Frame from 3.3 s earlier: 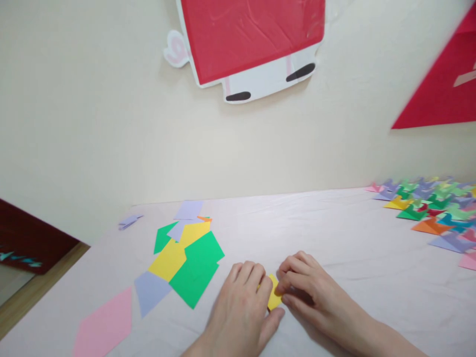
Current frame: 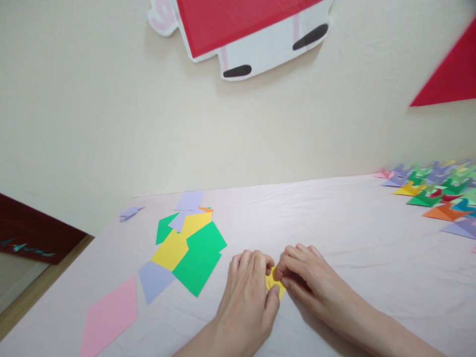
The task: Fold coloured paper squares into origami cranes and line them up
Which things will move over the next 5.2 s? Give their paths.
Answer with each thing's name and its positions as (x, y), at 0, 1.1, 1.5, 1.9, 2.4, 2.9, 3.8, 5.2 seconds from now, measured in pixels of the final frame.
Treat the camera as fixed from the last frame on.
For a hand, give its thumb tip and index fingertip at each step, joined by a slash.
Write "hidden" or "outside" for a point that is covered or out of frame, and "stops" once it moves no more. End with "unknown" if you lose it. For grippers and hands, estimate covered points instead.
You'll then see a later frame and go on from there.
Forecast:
yellow paper being folded into a crane: (275, 284) (276, 284) (275, 283) (277, 281) (282, 270) stops
left hand: (269, 286)/(277, 281) (260, 293)/(276, 275) (261, 292)/(276, 275) (261, 290)/(274, 283) (264, 283)/(275, 268) (272, 293)/(282, 285) (277, 298)/(284, 287) (277, 298)/(279, 290)
right hand: (286, 275)/(280, 285) (297, 284)/(278, 282) (294, 282)/(280, 279) (291, 284)/(281, 272) (291, 273)/(288, 284) (292, 273)/(293, 284) (289, 264)/(291, 274) (303, 270)/(286, 264)

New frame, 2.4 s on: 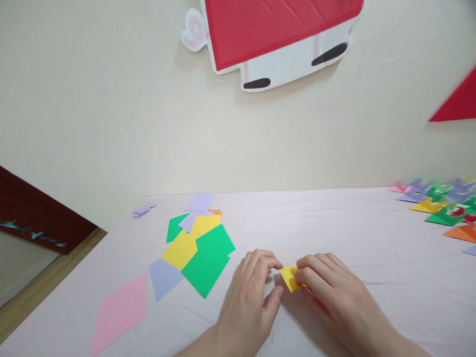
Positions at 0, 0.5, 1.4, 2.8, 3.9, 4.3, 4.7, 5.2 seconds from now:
yellow paper being folded into a crane: (292, 279) (289, 280) (288, 278) (291, 278) (282, 288) (281, 289) (278, 282) (279, 283)
left hand: (273, 290)/(285, 276) (281, 301)/(291, 294) (286, 307)/(293, 296) (286, 307)/(288, 299) (280, 298)/(287, 289) (283, 300)/(281, 296) (274, 282)/(274, 294) (267, 280)/(271, 287)
right hand: (301, 282)/(299, 293) (302, 283)/(303, 293) (298, 273)/(301, 283) (313, 281)/(296, 273) (301, 277)/(298, 286) (295, 282)/(288, 293) (295, 289)/(287, 298) (290, 281)/(290, 291)

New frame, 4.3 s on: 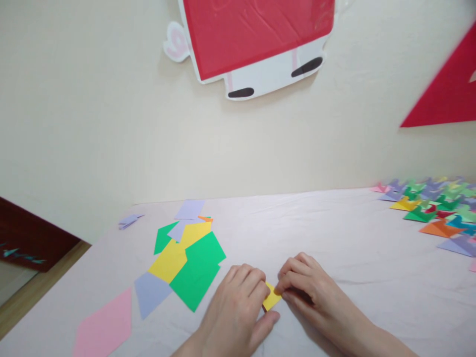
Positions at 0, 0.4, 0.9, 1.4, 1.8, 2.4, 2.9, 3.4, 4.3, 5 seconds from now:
yellow paper being folded into a crane: (271, 297) (268, 289) (269, 290) (271, 290) (269, 291) (265, 291) (266, 292) (268, 294) (268, 262) (263, 249)
left hand: (273, 308)/(270, 303) (264, 290)/(263, 302) (257, 287)/(261, 295) (257, 286)/(262, 294) (258, 288)/(262, 295) (256, 296)/(264, 290) (254, 293)/(265, 291) (250, 299)/(264, 292) (263, 248)/(264, 255) (259, 234)/(256, 246)
right hand: (285, 288)/(278, 300) (285, 295)/(277, 305) (280, 287)/(280, 298) (282, 288)/(278, 296) (279, 292)/(274, 304) (282, 308)/(270, 312) (282, 304)/(270, 307) (307, 304)/(285, 308) (271, 249)/(271, 257) (268, 250)/(272, 261)

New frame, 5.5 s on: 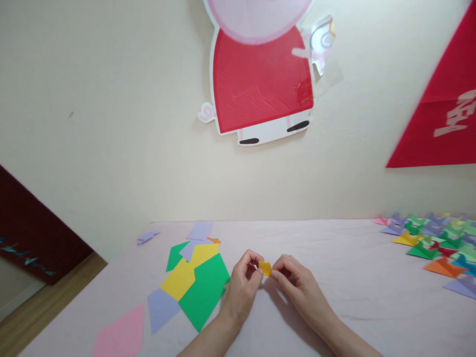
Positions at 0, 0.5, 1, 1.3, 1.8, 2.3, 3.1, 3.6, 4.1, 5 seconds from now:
yellow paper being folded into a crane: (266, 269) (273, 265) (273, 270) (276, 268) (272, 277) (272, 284) (273, 284) (277, 282) (272, 279) (273, 282)
left hand: (262, 270)/(263, 268) (267, 268)/(268, 271) (269, 276)/(273, 278) (269, 271)/(271, 276) (263, 270)/(266, 269) (256, 282)/(273, 280) (265, 280)/(272, 282) (274, 273)/(274, 278) (268, 273)/(271, 273) (268, 270)/(271, 273)
right hand: (273, 270)/(276, 282) (276, 267)/(274, 261) (275, 271)/(277, 277) (276, 271)/(277, 276) (279, 268)/(275, 265) (291, 288)/(275, 290) (291, 282)/(282, 284) (285, 274)/(281, 279) (277, 276)/(277, 277) (275, 273)/(276, 275)

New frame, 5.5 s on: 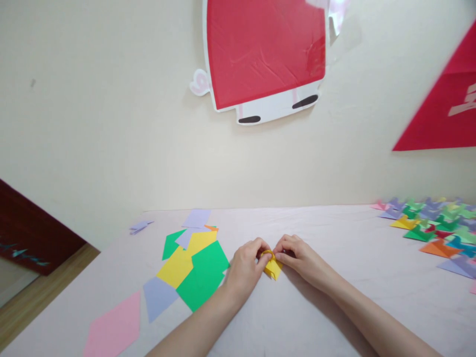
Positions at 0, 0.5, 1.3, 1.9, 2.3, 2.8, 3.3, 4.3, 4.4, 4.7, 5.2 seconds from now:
yellow paper being folded into a crane: (271, 266) (270, 268) (269, 266) (275, 251) (279, 256) (279, 255) (277, 256) (273, 256) (273, 256) (275, 255) (277, 253)
left hand: (267, 256)/(270, 257) (269, 248)/(270, 246) (268, 246)/(270, 254) (280, 253)/(280, 245) (283, 255)/(284, 250) (283, 259)/(283, 250) (282, 248)/(279, 250) (276, 244)/(275, 254) (278, 245)/(276, 255) (281, 244)/(278, 254) (285, 249)/(284, 253)
right hand: (276, 254)/(276, 261) (273, 255)/(277, 262) (274, 254)/(278, 260) (279, 249)/(278, 250) (281, 250)/(276, 252) (284, 248)/(280, 252) (284, 245)/(280, 244) (281, 240)/(280, 248) (276, 243)/(282, 256) (280, 240)/(287, 259) (282, 238)/(290, 255)

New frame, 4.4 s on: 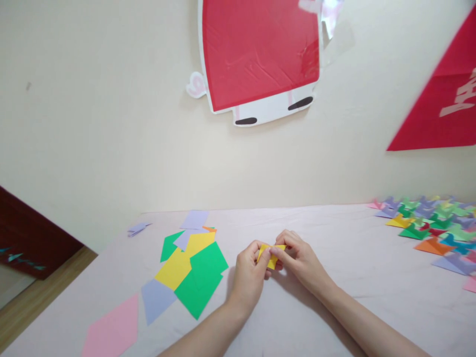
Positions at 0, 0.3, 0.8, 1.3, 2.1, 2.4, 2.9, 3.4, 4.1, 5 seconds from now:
yellow paper being folded into a crane: (271, 256) (273, 255) (274, 253) (268, 246) (268, 270) (267, 269) (269, 270) (269, 270) (267, 270) (266, 267)
left hand: (275, 245)/(274, 256) (278, 245)/(276, 254) (283, 249)/(281, 253) (273, 246)/(270, 249) (268, 283)/(273, 272) (265, 286)/(271, 275) (261, 270)/(267, 273) (267, 261)/(264, 267) (264, 259)/(267, 266) (262, 253)/(269, 258)
right hand: (274, 244)/(280, 256) (277, 240)/(285, 259) (279, 238)/(288, 255) (298, 224)/(294, 237) (275, 276)/(274, 273) (275, 272)/(273, 277) (284, 267)/(277, 273) (275, 261)/(276, 268) (272, 262)/(272, 263) (268, 258)/(270, 264)

